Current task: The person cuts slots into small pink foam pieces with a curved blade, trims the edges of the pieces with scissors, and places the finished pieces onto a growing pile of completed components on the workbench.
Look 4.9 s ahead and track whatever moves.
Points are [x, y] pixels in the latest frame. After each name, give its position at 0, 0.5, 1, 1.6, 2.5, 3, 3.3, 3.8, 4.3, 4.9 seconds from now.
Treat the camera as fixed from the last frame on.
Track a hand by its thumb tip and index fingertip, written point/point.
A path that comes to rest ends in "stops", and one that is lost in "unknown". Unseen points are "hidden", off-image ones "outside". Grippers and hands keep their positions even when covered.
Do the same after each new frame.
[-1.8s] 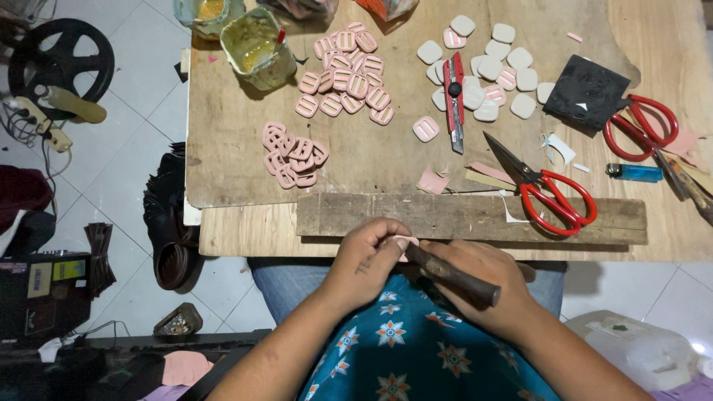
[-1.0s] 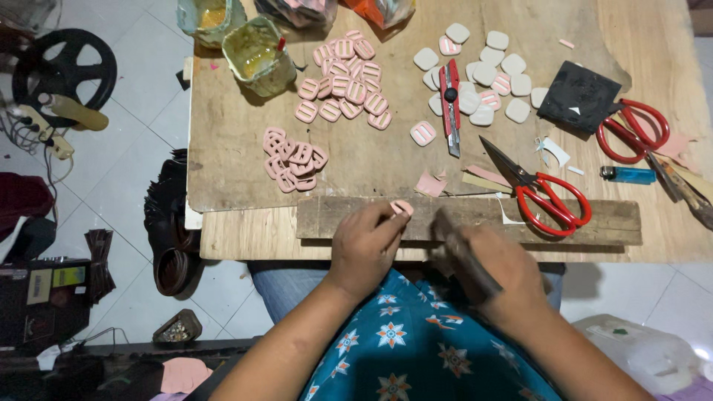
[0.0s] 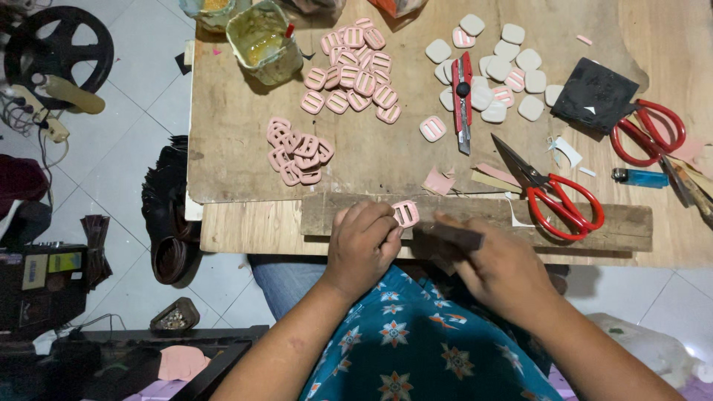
hammer with wooden handle: [457, 239] [443, 245] [447, 230] [438, 227] [459, 233] [459, 233] [453, 231] [453, 223] [464, 220] [467, 222]
pink slotted buckle piece: [405, 214] [407, 214] [407, 214] [407, 214] [408, 212] [374, 177] [300, 146] hidden hidden hidden
left hand: [397, 232]/[395, 225] [394, 233]/[395, 224] [406, 237]/[399, 228] [405, 237]/[399, 231] [407, 229]/[399, 214] [359, 177]/[361, 177] [297, 144]/[299, 148] [376, 150]/[376, 143] [434, 138]/[432, 128] [392, 97]/[390, 86]
right hand: [451, 260]/[436, 219] [441, 265]/[424, 224] [438, 252]/[432, 211] [432, 245]/[424, 208] [454, 234]/[453, 194] [451, 232]/[451, 191] [448, 233]/[446, 192] [443, 239]/[440, 197] [439, 241]/[435, 205] [436, 241]/[434, 205]

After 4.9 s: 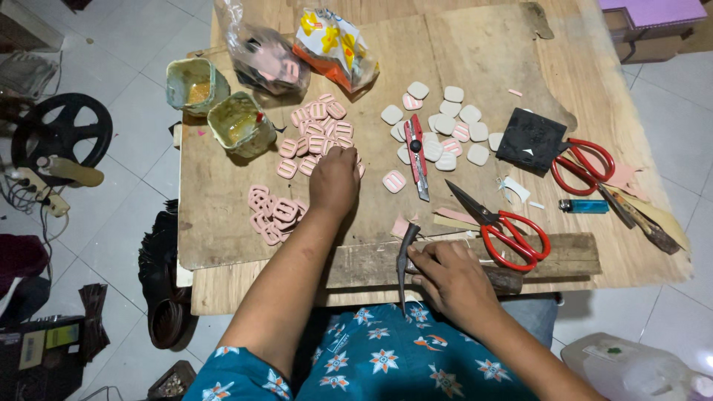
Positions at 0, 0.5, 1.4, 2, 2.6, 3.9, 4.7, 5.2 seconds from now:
red-handled scissors: [495, 223] [492, 221] [460, 282] [444, 290] [440, 296] [496, 217] [490, 219] [490, 219]
red utility knife: [417, 156] [417, 156] [417, 156] [417, 156] [417, 156] [417, 156] [412, 146] [412, 252]
pink foam-covered square piece: hidden hidden [380, 218] [388, 224] [383, 219] [360, 253] [367, 250] [360, 253]
pink square piece with glued slots: [360, 169] [358, 181] [360, 186] stops
left hand: [362, 155]/[359, 147] [352, 165]/[351, 150] [370, 221]/[371, 209] [371, 223]/[377, 213] [370, 224]/[376, 213] [362, 271]/[357, 260] [371, 263]/[358, 237] [367, 270]/[348, 250]
right hand: [415, 281]/[408, 249] [482, 238]/[490, 218] [463, 311]/[465, 274] [466, 303]/[431, 305] [446, 313]/[441, 311] [496, 235]/[534, 239] [406, 149]/[414, 152] [390, 257]/[387, 243]

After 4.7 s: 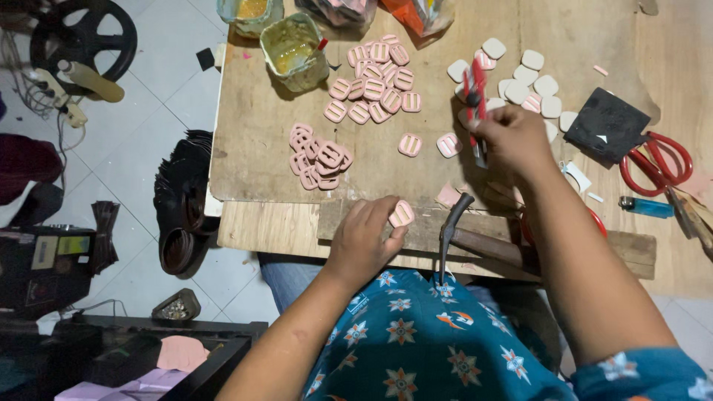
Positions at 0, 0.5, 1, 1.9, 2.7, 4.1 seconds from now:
red utility knife: [477, 109] [456, 223] [443, 231] [435, 249] [443, 240] [509, 265]
pink foam-covered square piece: [401, 214] [394, 216] [396, 214] [396, 214] [398, 213] [445, 224]
left hand: [402, 228]/[396, 198] [396, 234]/[382, 210] [398, 232]/[380, 209] [395, 230]/[381, 209] [400, 227]/[385, 206] [434, 227]/[426, 205]
right hand: [464, 114]/[470, 118] [426, 225]/[423, 210] [415, 228]/[414, 211] [406, 239]/[406, 220] [418, 234]/[417, 216] [471, 252]/[479, 233]

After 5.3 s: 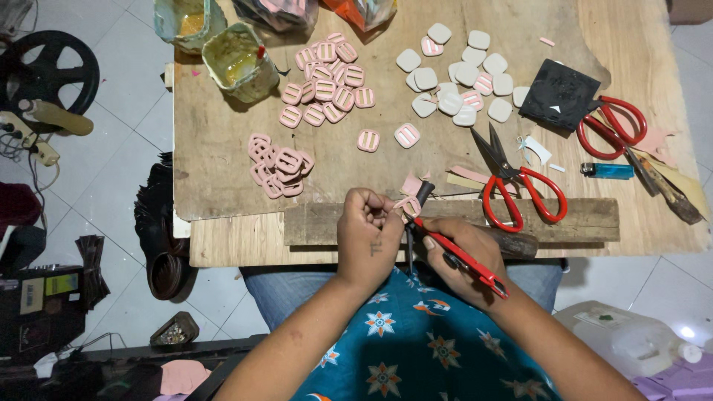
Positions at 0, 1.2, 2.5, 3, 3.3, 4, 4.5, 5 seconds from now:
red-handled scissors: [513, 176] [513, 176] [513, 176] [508, 176] [509, 174] [452, 259] [447, 252] [442, 259]
red utility knife: [459, 255] [475, 257] [420, 125] [430, 139] stops
pink foam-covered square piece: [408, 207] [408, 216] [374, 218] [378, 208] [383, 199] [378, 192] [381, 196] [379, 201]
left hand: [397, 213]/[381, 204] [399, 215]/[403, 207] [377, 223]/[377, 206] [371, 210]/[368, 196] [374, 200]/[374, 189] [367, 192]/[369, 180] [364, 191]/[371, 181] [366, 196]/[374, 187]
right hand: [430, 246]/[433, 226] [438, 244]/[443, 222] [414, 152]/[434, 137] [509, 198]/[535, 193] [504, 199]/[540, 169] [451, 285]/[444, 273] [454, 270]/[432, 271] [440, 280]/[434, 276]

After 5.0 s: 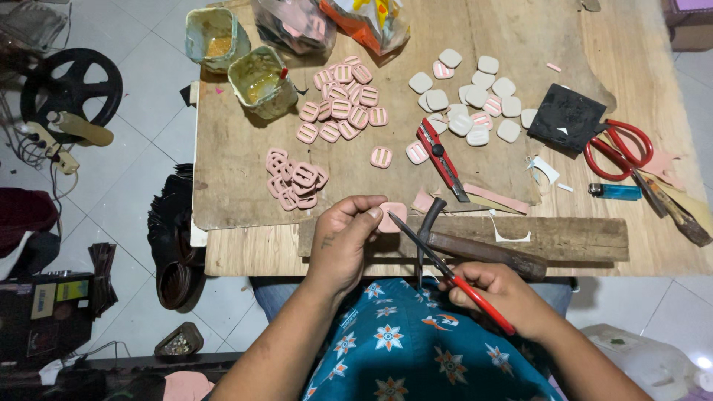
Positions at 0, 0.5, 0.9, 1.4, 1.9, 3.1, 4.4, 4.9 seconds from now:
left hand: [378, 212]/[386, 203] [377, 215]/[385, 206] [387, 218]/[389, 203] [377, 207]/[386, 214] [375, 203]/[389, 213] [384, 215]/[381, 206] [379, 214]/[388, 222] [379, 208]/[386, 209]
right hand: [449, 297]/[443, 293] [447, 299]/[460, 304] [456, 299]/[446, 290] [460, 297]/[447, 295] [457, 301]/[446, 294] [460, 299]/[454, 292] [450, 300]/[462, 304] [455, 295]/[454, 291]

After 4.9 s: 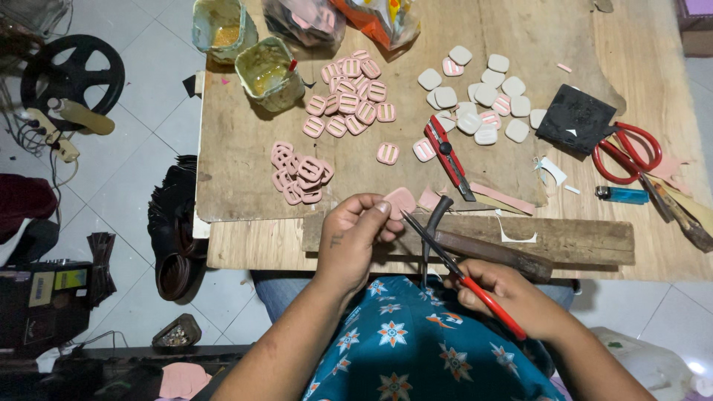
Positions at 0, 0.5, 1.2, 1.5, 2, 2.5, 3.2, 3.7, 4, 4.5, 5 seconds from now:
red-handled scissors: [460, 274] [456, 272] [452, 272] [452, 273] [446, 267] [445, 267] [442, 265] [444, 260] [444, 261] [444, 259] [443, 268]
pink foam-covered square piece: [399, 203] [400, 208] [397, 210] [390, 203] [389, 205] [389, 205] [391, 210] [389, 213] [389, 211] [391, 210] [393, 216]
left hand: [384, 205]/[391, 206] [382, 207]/[392, 214] [381, 208]/[389, 215] [381, 207]/[384, 201] [386, 212]/[389, 208] [385, 215]/[387, 211] [383, 211]/[389, 213] [383, 215]/[387, 215] [383, 214]/[388, 204] [373, 203]/[384, 208] [374, 208]/[386, 221]
right hand: [457, 295]/[455, 291] [451, 293]/[445, 290] [450, 294]/[453, 299] [450, 298]/[455, 296] [444, 301]/[461, 292] [437, 298]/[469, 291] [439, 299]/[455, 280] [442, 294]/[468, 275] [442, 296]/[467, 270] [440, 295]/[462, 267] [440, 302]/[463, 287]

